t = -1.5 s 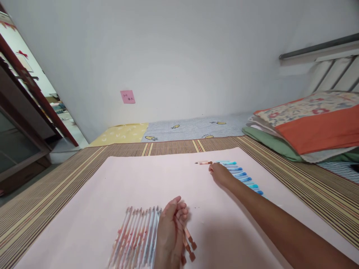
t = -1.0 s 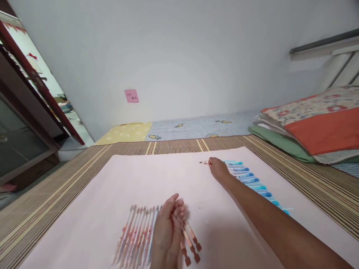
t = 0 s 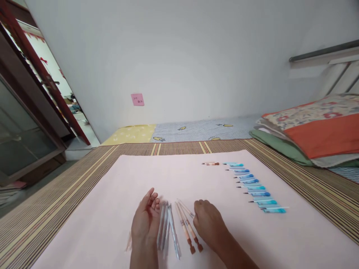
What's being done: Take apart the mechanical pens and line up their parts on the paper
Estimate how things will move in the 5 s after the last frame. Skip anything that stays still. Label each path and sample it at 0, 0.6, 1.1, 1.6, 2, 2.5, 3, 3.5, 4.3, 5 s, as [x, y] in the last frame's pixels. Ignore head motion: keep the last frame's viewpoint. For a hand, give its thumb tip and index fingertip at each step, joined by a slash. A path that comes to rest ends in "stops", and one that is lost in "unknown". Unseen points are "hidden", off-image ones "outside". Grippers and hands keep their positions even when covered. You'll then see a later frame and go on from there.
peach pen barrel with brown top: [192, 216] [210, 199] [221, 184] [220, 181] [221, 180] [222, 180] [218, 181] [220, 180] [220, 183] [219, 185]
peach pen front tube: [185, 207] [196, 196] [214, 190] [215, 189] [217, 189] [215, 190] [207, 190] [210, 187] [191, 191] [167, 188]
white pen refill with dark tip: hidden hidden hidden hidden hidden hidden hidden hidden [191, 186] [167, 180]
left hand: [152, 195]/[152, 190] [170, 189]/[172, 187] [198, 197]/[195, 194] [202, 198]/[198, 195] [201, 196]/[199, 202] [201, 195]/[196, 194] [200, 195]/[197, 196] [194, 191]/[193, 196] [182, 189]/[185, 198] [161, 192]/[163, 195]
right hand: [201, 216]/[195, 216] [206, 199]/[207, 201] [216, 183]/[212, 187] [209, 182]/[207, 190] [209, 183]/[211, 193] [210, 181]/[209, 190] [207, 181]/[206, 191] [208, 181]/[206, 188] [213, 181]/[212, 183] [215, 188]/[214, 180]

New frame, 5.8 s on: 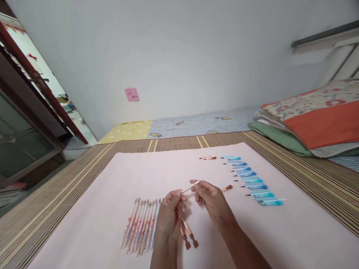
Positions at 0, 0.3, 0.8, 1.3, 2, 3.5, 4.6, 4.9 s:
peach pen front tube: [183, 192] [187, 191] [179, 195] [178, 200] [186, 193] [190, 195] [172, 194] [173, 193]
white pen refill with dark tip: [194, 185] [200, 184] [211, 182] [207, 188] [208, 202] [193, 178] [194, 186] [195, 184]
left hand: [183, 190]/[182, 196] [185, 190]/[183, 195] [177, 191]/[179, 199] [176, 190]/[178, 204] [180, 187]/[179, 199] [184, 187]/[186, 198] [170, 189]/[172, 196] [169, 191]/[172, 194]
right hand: [194, 184]/[190, 185] [208, 176]/[205, 179] [218, 173]/[215, 175] [214, 174]/[211, 177] [204, 180]/[202, 188] [197, 185]/[196, 182] [206, 176]/[200, 181] [205, 177]/[200, 181]

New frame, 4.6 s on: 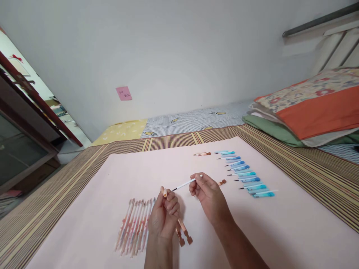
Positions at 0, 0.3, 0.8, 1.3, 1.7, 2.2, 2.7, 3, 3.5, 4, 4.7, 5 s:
peach pen front tube: [165, 193] [166, 192] [170, 189] [175, 188] [182, 188] [200, 162] [203, 159] hidden hidden hidden hidden hidden
white pen refill with dark tip: [185, 184] [183, 183] [182, 186] [182, 186] [178, 188] [195, 162] [199, 159] stops
left hand: [163, 188]/[165, 196] [163, 190]/[165, 193] [165, 188]/[168, 188] [172, 186]/[172, 193] [178, 187]/[177, 191] [172, 186]/[173, 187] [170, 187]/[172, 188] [152, 190]/[153, 186] [151, 191]/[152, 187] [152, 191]/[153, 187] stops
right hand: [196, 174]/[191, 178] [195, 175]/[191, 179] [189, 178]/[185, 182] [182, 184]/[181, 184] [189, 188]/[184, 189] [205, 160]/[203, 163] [207, 158]/[206, 158] [207, 156]/[206, 158] [206, 155]/[207, 157] [212, 156]/[210, 157] stops

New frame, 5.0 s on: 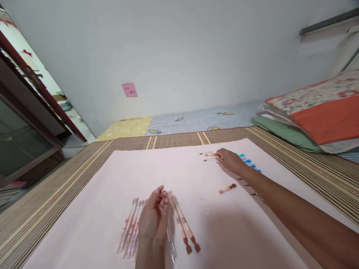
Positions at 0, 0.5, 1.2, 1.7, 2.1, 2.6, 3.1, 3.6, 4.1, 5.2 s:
peach pen barrel with brown top: [227, 188] [221, 183] [214, 160] stops
peach pen barrel with brown top: [192, 238] [192, 238] [192, 238] [192, 238] [192, 238] [192, 238] [192, 238] [192, 238] [192, 238] [205, 195]
peach pen front tube: [178, 209] [178, 209] [178, 209] [178, 209] [178, 209] [178, 209] [178, 209] [178, 209] [178, 209] [183, 197]
left hand: [159, 191]/[162, 187] [160, 191]/[162, 187] [160, 191]/[162, 187] [148, 193]/[148, 188] [150, 192]/[150, 188] [152, 191]/[153, 187] [152, 192]/[152, 187] [154, 192]/[154, 188] [153, 192]/[154, 188] [185, 199]/[185, 196]
right hand: [219, 158]/[217, 159] [227, 179]/[227, 182] [218, 158]/[217, 160] [189, 187]/[187, 191] [182, 200]/[181, 205] [179, 204]/[177, 205] [196, 181]/[195, 183] [218, 160]/[216, 161] [224, 159]/[221, 160] [206, 193]/[209, 198]

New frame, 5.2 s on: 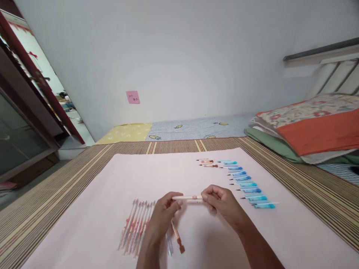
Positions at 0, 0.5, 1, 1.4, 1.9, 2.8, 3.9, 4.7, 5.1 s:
peach pen barrel with brown top: [201, 197] [214, 186] [215, 186] [216, 186] [213, 185] [218, 184] [229, 192] [210, 196] [212, 196]
peach pen front tube: [182, 197] [193, 195] [194, 197] [196, 196] [195, 196] [183, 198] [185, 196] [199, 201] [193, 198]
white pen refill with dark tip: hidden hidden hidden hidden hidden [194, 191] [206, 185] [194, 188] [196, 185]
left hand: [183, 199]/[183, 197] [196, 198]/[195, 194] [195, 196]/[197, 205] [194, 195]/[191, 190] [196, 196]/[193, 197] [180, 189]/[185, 198] [182, 189]/[185, 200] [206, 201]/[202, 203] [196, 194]/[194, 198]
right hand: [201, 194]/[204, 199] [205, 186]/[201, 190] [204, 187]/[201, 192] [204, 186]/[201, 192] [202, 185]/[202, 194] [209, 183]/[206, 184] [216, 180]/[214, 182] [202, 184]/[200, 187] [204, 184]/[202, 185]

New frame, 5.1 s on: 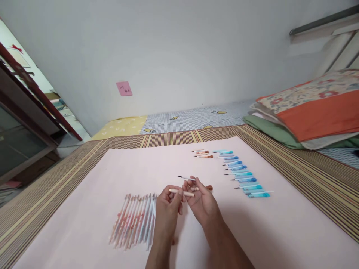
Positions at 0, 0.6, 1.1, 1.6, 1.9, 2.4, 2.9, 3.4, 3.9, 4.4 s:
peach pen barrel with brown top: [203, 188] [216, 184] [216, 183] [216, 183] [217, 184] [223, 183] stops
peach pen front tube: [182, 192] [196, 197] [197, 197] [199, 196] [198, 194] [199, 195] [198, 193] [198, 195] [204, 197] [204, 199]
white pen refill with dark tip: [187, 179] [197, 172] [194, 173] [193, 174] [194, 173] [199, 170] [199, 170] [196, 171] [196, 170] [202, 170]
left hand: [184, 188]/[183, 192] [193, 194]/[190, 200] [195, 195]/[191, 201] [196, 195]/[195, 202] [195, 195]/[193, 200] [195, 195]/[193, 201] [194, 195]/[192, 198] [195, 195]/[193, 198] [199, 195]/[197, 204] [199, 198]/[195, 207]
right hand: [195, 176]/[193, 178] [207, 170]/[204, 171] [207, 170]/[203, 172] [205, 171]/[201, 172] [207, 171]/[203, 173] [212, 169]/[208, 171] [212, 168]/[209, 169] [211, 168]/[207, 169] [211, 168]/[207, 169] [210, 169]/[210, 171]

